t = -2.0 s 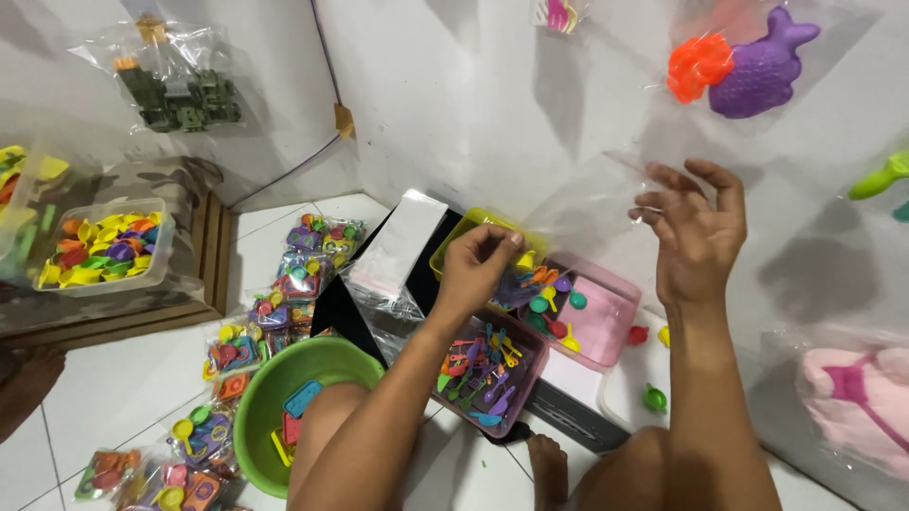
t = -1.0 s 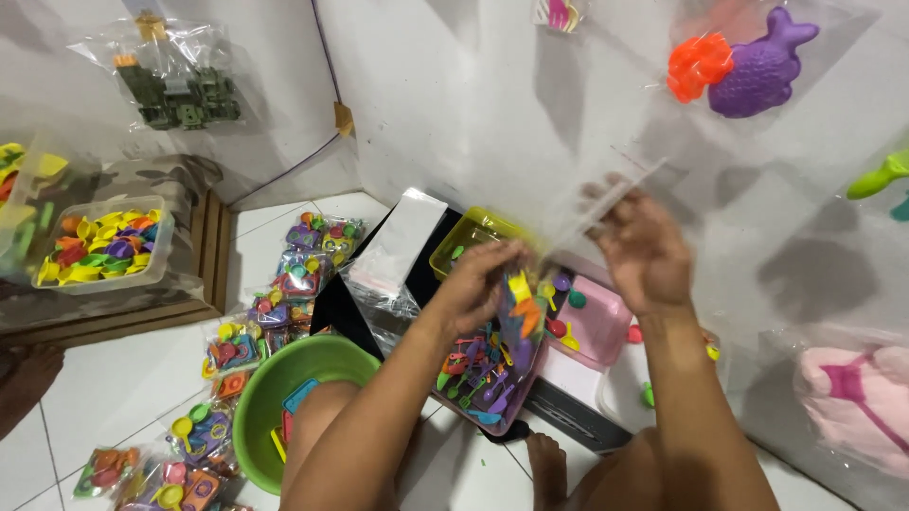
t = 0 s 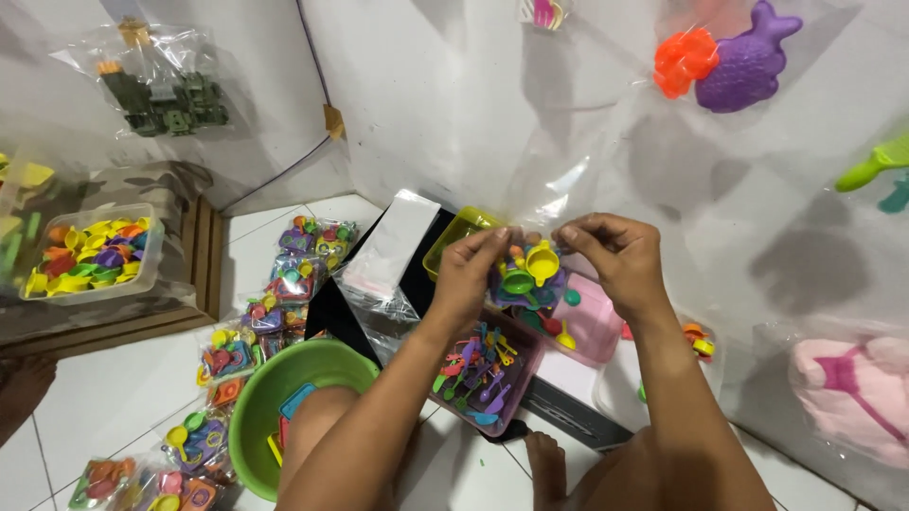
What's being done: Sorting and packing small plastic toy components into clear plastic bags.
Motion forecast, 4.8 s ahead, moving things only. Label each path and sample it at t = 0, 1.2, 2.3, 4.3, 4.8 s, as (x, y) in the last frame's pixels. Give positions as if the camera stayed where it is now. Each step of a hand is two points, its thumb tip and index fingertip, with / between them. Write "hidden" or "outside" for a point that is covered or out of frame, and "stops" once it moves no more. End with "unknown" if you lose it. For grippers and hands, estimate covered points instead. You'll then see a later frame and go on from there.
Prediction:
clear bag filled with colorful toys: (528, 264) (515, 264) (521, 272) (186, 428) (192, 439)
left hand: (508, 232)/(520, 231) (500, 234)/(498, 213) (497, 218)/(496, 220) (192, 432)/(187, 438) (197, 468)/(188, 473)

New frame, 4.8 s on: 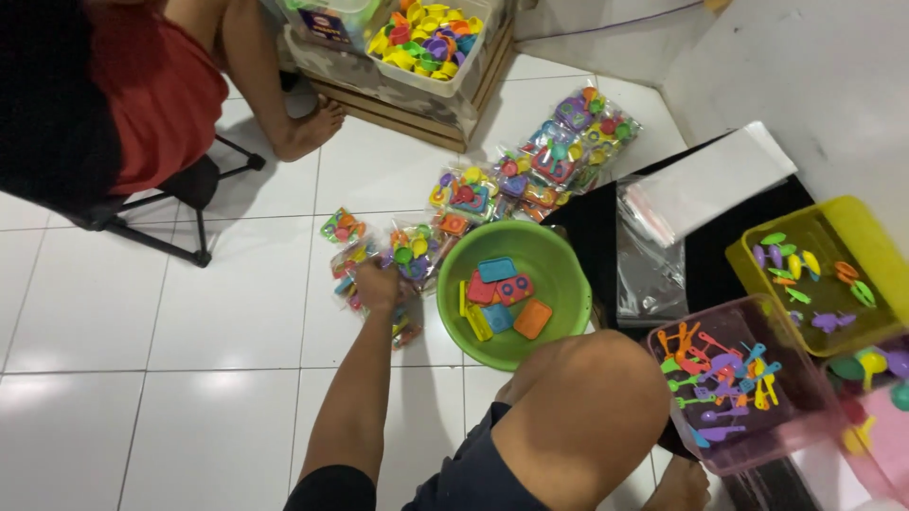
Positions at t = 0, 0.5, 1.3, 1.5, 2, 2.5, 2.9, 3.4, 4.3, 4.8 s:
empty clear plastic bag: (650, 270) (650, 270) (652, 231) (708, 220) outside outside outside (858, 133) (835, 107) (812, 105)
orange toy stove with green burners: (533, 318) (533, 318) (533, 318) (533, 318) (533, 318) (533, 318) (533, 318) (533, 318) (586, 280) (626, 252)
left hand: (394, 263)/(385, 262) (528, 269)/(546, 240) (631, 255)/(640, 250) (687, 215)/(693, 212) outside outside outside (880, 95)/(866, 86) (830, 85)/(817, 69) (819, 60)/(808, 34)

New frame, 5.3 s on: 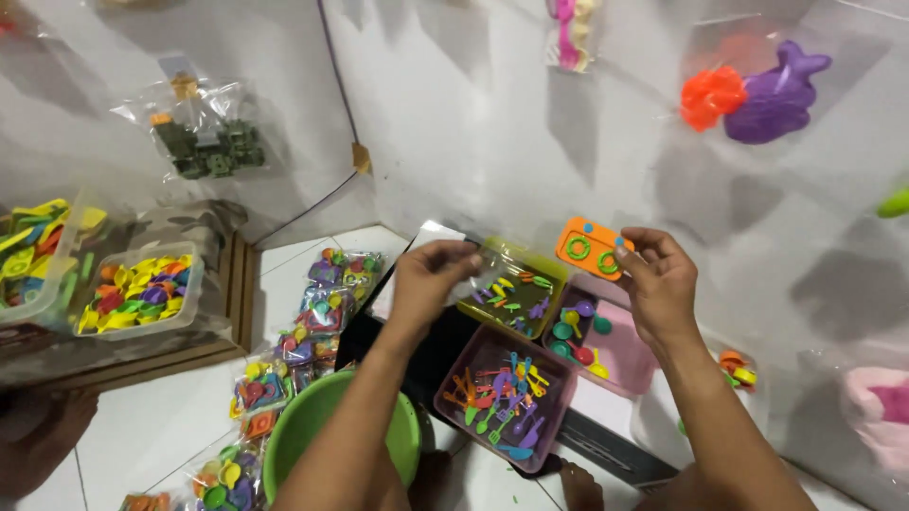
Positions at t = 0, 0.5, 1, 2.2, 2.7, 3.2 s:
empty clear plastic bag: (490, 273) (541, 287) (537, 293) (523, 295) (522, 277) (540, 284)
orange toy stove with green burners: (594, 248) (624, 240) (611, 256) (556, 269) (540, 254) (552, 260)
left hand: (483, 265)/(472, 249) (527, 268)/(490, 219) (519, 268)/(527, 253) (542, 274)/(539, 270) (519, 257)/(516, 255) (531, 264)/(529, 259)
right hand: (618, 253)/(627, 234) (654, 249)/(655, 225) (648, 259)/(636, 230) (572, 285)/(583, 239) (759, 443)/(779, 438) unknown

